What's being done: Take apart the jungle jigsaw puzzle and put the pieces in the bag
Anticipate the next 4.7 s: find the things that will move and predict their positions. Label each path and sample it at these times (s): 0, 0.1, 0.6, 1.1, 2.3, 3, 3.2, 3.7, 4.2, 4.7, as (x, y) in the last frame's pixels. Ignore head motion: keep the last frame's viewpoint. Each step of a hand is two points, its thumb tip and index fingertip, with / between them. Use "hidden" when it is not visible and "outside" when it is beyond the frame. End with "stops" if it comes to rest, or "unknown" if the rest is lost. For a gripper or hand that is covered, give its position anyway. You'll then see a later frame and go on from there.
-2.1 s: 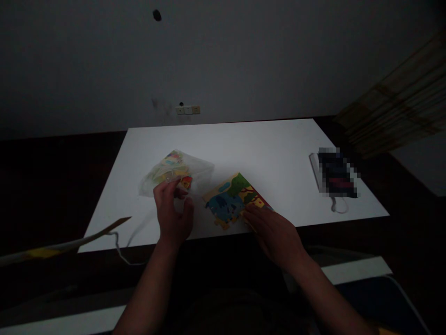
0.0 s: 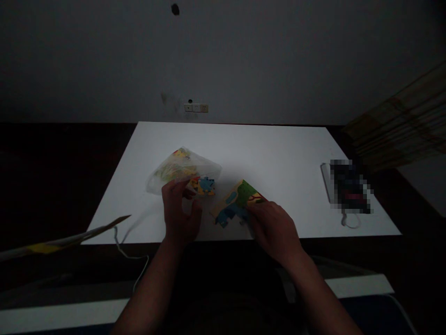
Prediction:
clear plastic bag: (181, 171) (182, 171) (183, 171) (184, 172) (184, 171) (184, 170) (184, 171) (184, 171) (182, 158) (169, 139)
bunch of blue and multicolored jigsaw pieces: (224, 217) (224, 217) (227, 226) (227, 218) (230, 222) (276, 222) (276, 226) (259, 205) hidden hidden
bunch of green jungle jigsaw pieces: (243, 194) (243, 194) (247, 204) (247, 198) (242, 204) stops
left hand: (195, 200)/(191, 180) (194, 200)/(190, 180) (194, 200)/(192, 180) (194, 200)/(191, 180) (194, 200)/(191, 179) (195, 199)/(194, 179) (195, 200)/(194, 179) (193, 198)/(189, 178) (173, 162)/(163, 151) (133, 124)/(124, 103)
right hand: (254, 216)/(242, 208) (258, 224)/(246, 212) (262, 239)/(246, 235) (259, 230)/(244, 224) (233, 230)/(217, 224) (279, 238)/(271, 220) (281, 240)/(269, 227) (256, 208)/(246, 198) (212, 170)/(199, 159) (199, 124)/(199, 127)

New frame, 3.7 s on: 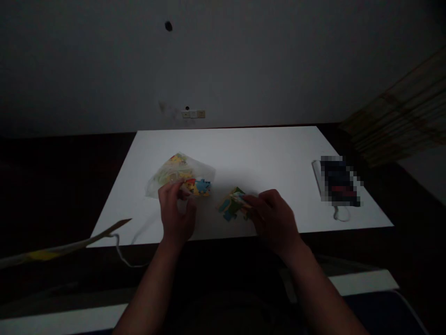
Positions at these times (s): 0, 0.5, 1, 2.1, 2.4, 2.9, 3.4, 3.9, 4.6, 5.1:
clear plastic bag: (179, 174) (176, 162) (164, 145) (184, 174) (185, 174) (184, 174) (184, 174) (184, 175) (192, 174) (182, 176)
bunch of green jungle jigsaw pieces: (233, 206) (233, 206) (233, 206) (233, 221) (237, 210) (252, 203) (250, 217) (250, 224) (192, 177) (187, 177)
left hand: (189, 199)/(184, 181) (167, 166)/(158, 156) (131, 133)/(122, 116) (185, 196)/(186, 187) (186, 196)/(186, 187) (186, 197)/(187, 188) (186, 198)/(187, 187) (186, 198)/(186, 190) (181, 193)/(184, 173) (174, 185)/(174, 170)
right hand: (247, 206)/(238, 197) (206, 172)/(193, 162) (190, 131)/(191, 133) (241, 235)/(231, 228) (247, 222)/(235, 215) (265, 206)/(254, 199) (265, 222)/(251, 213) (261, 237)/(248, 231) (197, 185)/(197, 187) (194, 183)/(196, 183)

